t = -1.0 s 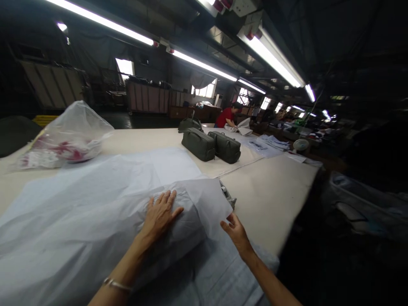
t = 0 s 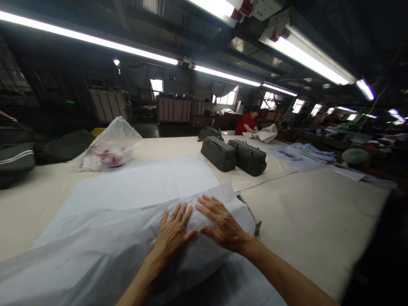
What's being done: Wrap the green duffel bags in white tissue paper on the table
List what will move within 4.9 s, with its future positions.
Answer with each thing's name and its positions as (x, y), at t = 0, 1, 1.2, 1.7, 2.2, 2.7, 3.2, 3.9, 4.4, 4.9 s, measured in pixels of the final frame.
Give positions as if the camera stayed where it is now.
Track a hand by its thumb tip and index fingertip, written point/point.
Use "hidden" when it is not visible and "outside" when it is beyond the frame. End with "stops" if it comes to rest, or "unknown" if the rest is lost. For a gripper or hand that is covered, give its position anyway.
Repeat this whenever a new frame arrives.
white tissue paper sheet: (140, 251) (158, 241) (157, 242) (163, 243) (163, 238) (160, 239) (161, 235) (169, 234) (168, 239) (161, 246)
left hand: (193, 229)/(191, 208) (192, 225)/(194, 210) (191, 226)/(195, 210) (193, 225)/(192, 205) (185, 208)/(180, 190) (196, 219)/(194, 206) (195, 219)/(196, 206) (193, 219)/(196, 209) (194, 220)/(197, 207) (196, 222)/(198, 208)
right hand: (207, 223)/(202, 203) (213, 194)/(216, 184) (199, 194)/(197, 185) (190, 205)/(190, 201) (192, 202)/(194, 199) (190, 200)/(195, 198) (219, 192)/(217, 187) (251, 212)/(253, 216) (265, 229)/(270, 235) (215, 193)/(216, 194)

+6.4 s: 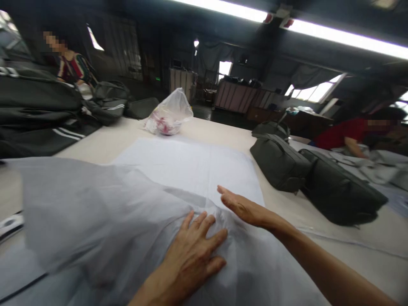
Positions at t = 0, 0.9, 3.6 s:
white tissue paper sheet: (159, 238) (126, 258) (95, 239)
left hand: (223, 259)/(229, 234) outside (59, 269)/(78, 247)
right hand: (219, 205)/(215, 194) (136, 205)/(159, 185) (128, 193)/(135, 194)

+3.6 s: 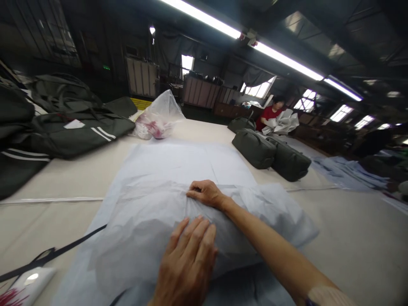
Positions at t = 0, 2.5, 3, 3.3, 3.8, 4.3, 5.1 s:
white tissue paper sheet: (198, 229) (221, 235) (207, 236) (196, 232) (189, 230) (185, 223) (202, 236)
left hand: (205, 246)/(213, 228) (194, 209)/(190, 200) (194, 212)/(191, 201) (195, 211)/(191, 201) (194, 214)/(191, 202) (194, 214)/(190, 202) (190, 206)/(190, 205)
right hand: (187, 195)/(190, 195) (298, 196)/(303, 201) (203, 207)/(203, 202) (199, 206)/(199, 197) (196, 191)/(186, 181) (190, 174)/(187, 176) (208, 202)/(212, 198)

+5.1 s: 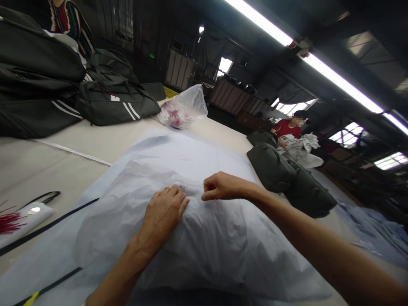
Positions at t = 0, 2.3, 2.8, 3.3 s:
white tissue paper sheet: (188, 234) hidden hidden (193, 223)

